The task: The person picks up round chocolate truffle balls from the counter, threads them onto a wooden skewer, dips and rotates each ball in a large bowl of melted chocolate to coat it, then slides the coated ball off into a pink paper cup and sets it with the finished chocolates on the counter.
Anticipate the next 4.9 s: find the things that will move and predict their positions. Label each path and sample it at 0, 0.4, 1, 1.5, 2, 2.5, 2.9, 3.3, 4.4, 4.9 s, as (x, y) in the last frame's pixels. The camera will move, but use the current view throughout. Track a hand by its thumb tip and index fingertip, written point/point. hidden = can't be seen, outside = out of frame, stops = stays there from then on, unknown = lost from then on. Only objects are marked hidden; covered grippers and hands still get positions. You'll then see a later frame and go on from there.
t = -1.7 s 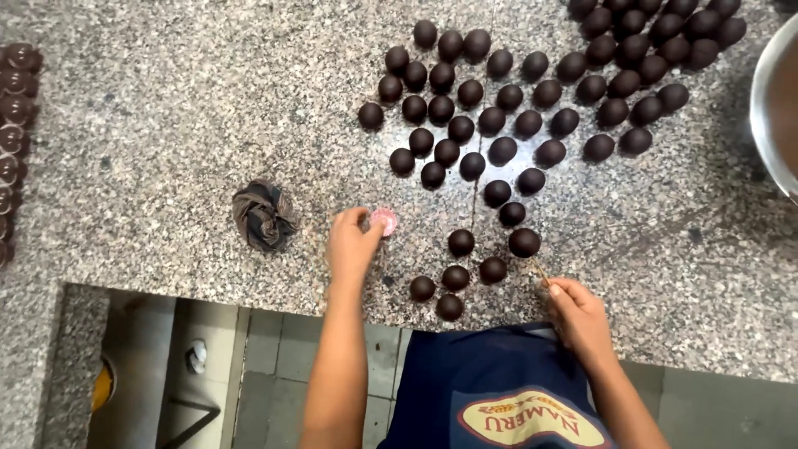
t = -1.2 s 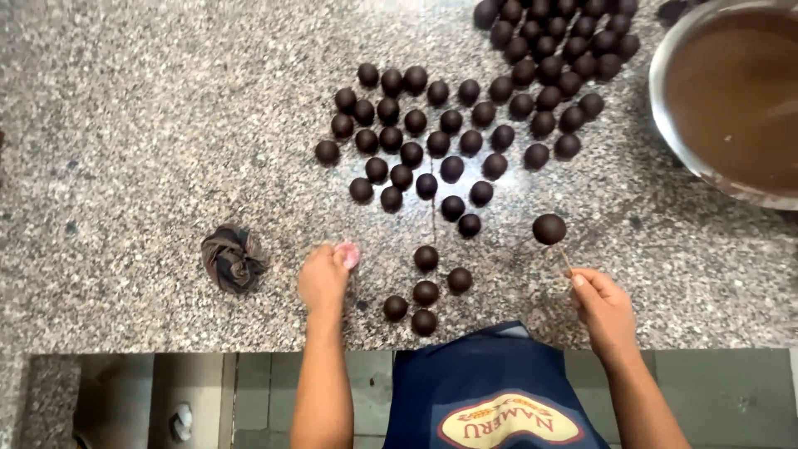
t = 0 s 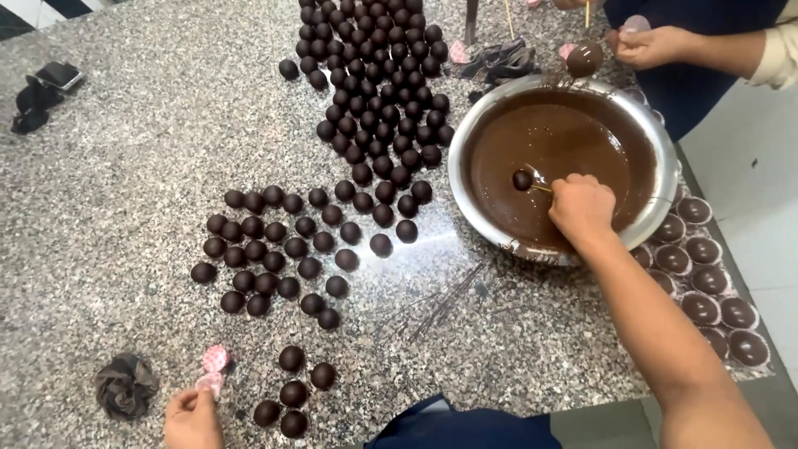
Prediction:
wooden skewer: (542, 188) (544, 177) (538, 191) (555, 197) (562, 202) (558, 232) (559, 228) (565, 226) stops
round chocolate truffle ball: (522, 180) (526, 176) (524, 183) (522, 189) (531, 186) (526, 216) (530, 212) (536, 208) (542, 205) (540, 211)
pink paper cup: (209, 384) (217, 394) (223, 391) (303, 390) (390, 380) (396, 384) stops
left hand: (207, 386)/(202, 395) (210, 397)/(204, 407) (219, 389)/(210, 398) (300, 380)/(304, 366) (385, 369)/(392, 359) (391, 371)/(399, 363) stops
right hand: (559, 196)/(560, 196) (562, 191)/(562, 187) (556, 198)/(554, 195) (567, 206)/(567, 201) (577, 214)/(581, 210) (573, 234)/(573, 231) (575, 238)/(577, 238) (579, 233)/(580, 231) stops

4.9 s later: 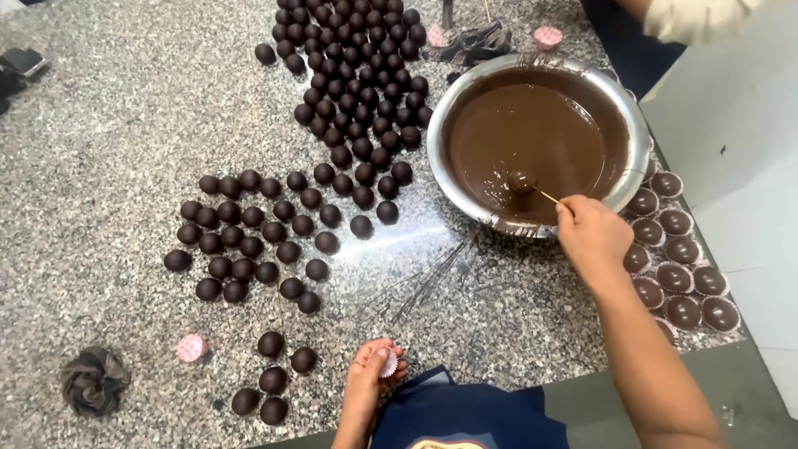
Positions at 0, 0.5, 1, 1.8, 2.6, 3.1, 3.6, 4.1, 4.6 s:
wooden skewer: (549, 197) (545, 200) (545, 200) (548, 201) (545, 204) (542, 209) (538, 208) (532, 210) (451, 272)
round chocolate truffle ball: (521, 182) (519, 183) (518, 183) (520, 181) (516, 188) (514, 193) (510, 193) (504, 193) (413, 262)
pink paper cup: (387, 363) (390, 367) (391, 368) (390, 361) (394, 334) (409, 285) (411, 284) (414, 284) (411, 277)
left hand: (382, 352)/(391, 345) (383, 353)/(392, 348) (385, 356)/(394, 350) (386, 351)/(395, 346) (387, 326)/(393, 310) (400, 278)/(410, 265) (397, 268)/(412, 261) (386, 263)/(414, 261) (375, 257)/(412, 253)
right hand: (563, 205)/(563, 205) (561, 209)/(562, 207) (560, 211)/(561, 210) (561, 211)/(563, 209) (559, 217)/(562, 215) (557, 220)/(561, 218) (554, 219)/(556, 217) (546, 223)/(549, 219) (468, 278)/(467, 270)

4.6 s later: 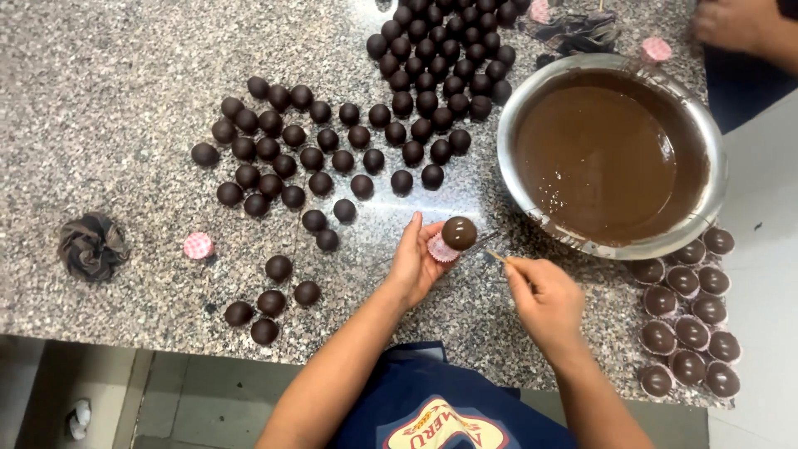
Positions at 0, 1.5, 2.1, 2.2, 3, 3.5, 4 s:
wooden skewer: (495, 256) (343, 312) (101, 358) (67, 359) outside outside outside
round chocolate truffle ball: (459, 233) (285, 320) (24, 380) outside outside outside outside
pink paper cup: (443, 247) (288, 322) (28, 382) outside outside outside outside
left hand: (414, 215)/(450, 224) (270, 311)/(300, 292) (58, 444)/(86, 421) outside/(53, 435) outside outside outside
right hand: (512, 267)/(512, 259) (358, 322)/(360, 312) (110, 365)/(120, 353) (76, 366)/(87, 354) outside outside outside

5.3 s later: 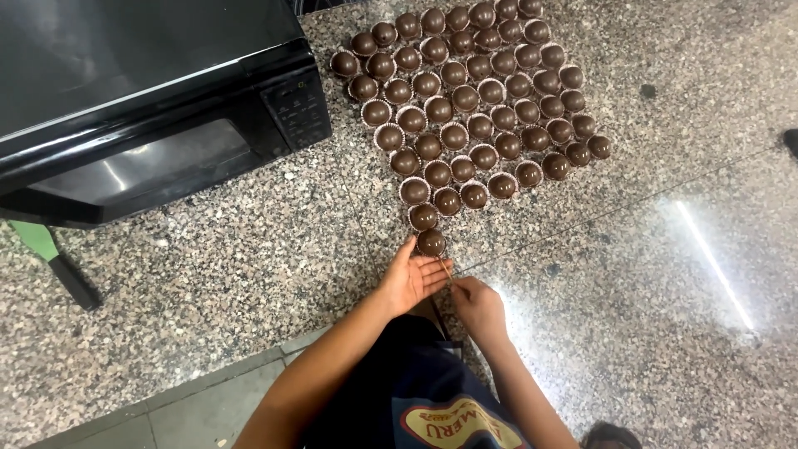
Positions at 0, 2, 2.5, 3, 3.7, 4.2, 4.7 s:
wooden skewer: (446, 271) (562, 401) outside outside outside outside outside
right hand: (454, 287)/(456, 282) (567, 433)/(566, 428) outside outside outside outside outside

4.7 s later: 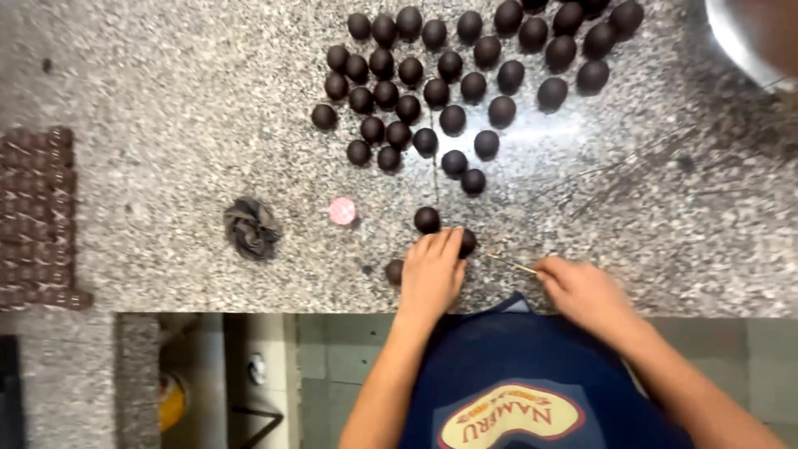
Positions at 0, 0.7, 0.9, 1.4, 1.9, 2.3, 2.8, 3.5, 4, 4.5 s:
wooden skewer: (514, 264) (497, 253) (490, 252) (510, 250) (545, 246) (535, 247) (581, 234) (652, 227) (660, 220) (664, 219)
round chocolate truffle ball: (465, 242) (466, 240) (465, 241) (485, 234) (531, 219) (525, 216) (559, 208) (611, 203) (613, 195) (612, 195)
pink paper cup: (343, 211) (343, 211) (343, 211) (343, 211) (347, 214) (343, 215) (353, 221) (369, 233) (354, 231) (345, 228)
left hand: (465, 264)/(458, 228) (464, 258)/(456, 227) (462, 258)/(455, 228) (351, 228)/(343, 219) (341, 213)/(332, 216) (333, 216)/(332, 216) (346, 222)/(341, 228) (365, 230)/(353, 233) (350, 236)/(345, 241) (332, 241)/(324, 236)
right hand: (541, 275)/(540, 269) (518, 260)/(516, 256) (504, 255)/(504, 253) (525, 258)/(519, 261) (556, 264)/(550, 262) (548, 265)/(542, 263) (601, 249)/(591, 248) (678, 243)/(664, 241) (684, 235)/(668, 231) (684, 232)/(670, 227)

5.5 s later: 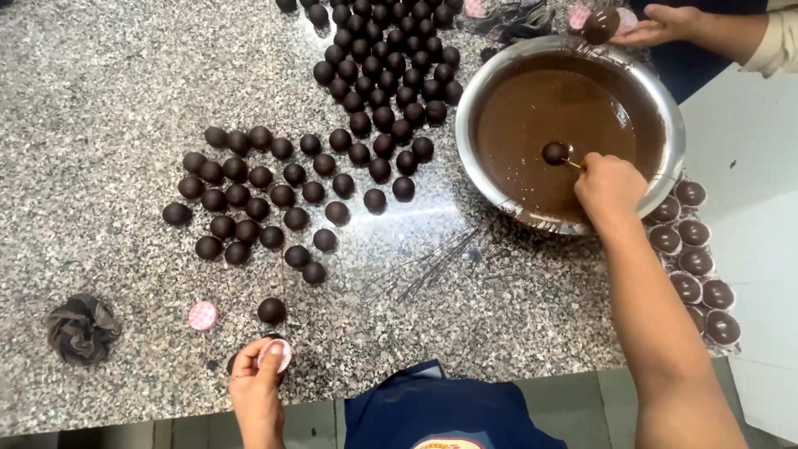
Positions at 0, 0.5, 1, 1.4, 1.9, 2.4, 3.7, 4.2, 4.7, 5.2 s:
wooden skewer: (575, 165) (569, 160) (569, 163) (570, 162) (569, 164) (569, 165) (583, 161) (606, 144) (581, 160) (625, 136)
round chocolate truffle ball: (555, 153) (558, 152) hidden hidden hidden hidden (557, 152) (576, 123) (554, 139) (593, 106)
pink paper cup: (276, 355) (314, 354) (311, 355) (312, 354) (311, 354) hidden (319, 349) (332, 352) (338, 351) (339, 352)
left hand: (274, 348)/(269, 341) (309, 346)/(306, 337) stops
right hand: (589, 170)/(588, 168) (586, 167)/(583, 165) (585, 169)/(582, 165) (586, 169)/(581, 166) (585, 170)/(581, 166) (583, 170)/(581, 168) (600, 170)/(599, 169) (619, 159)/(622, 151) (599, 170)/(602, 167) (627, 157)/(627, 155)

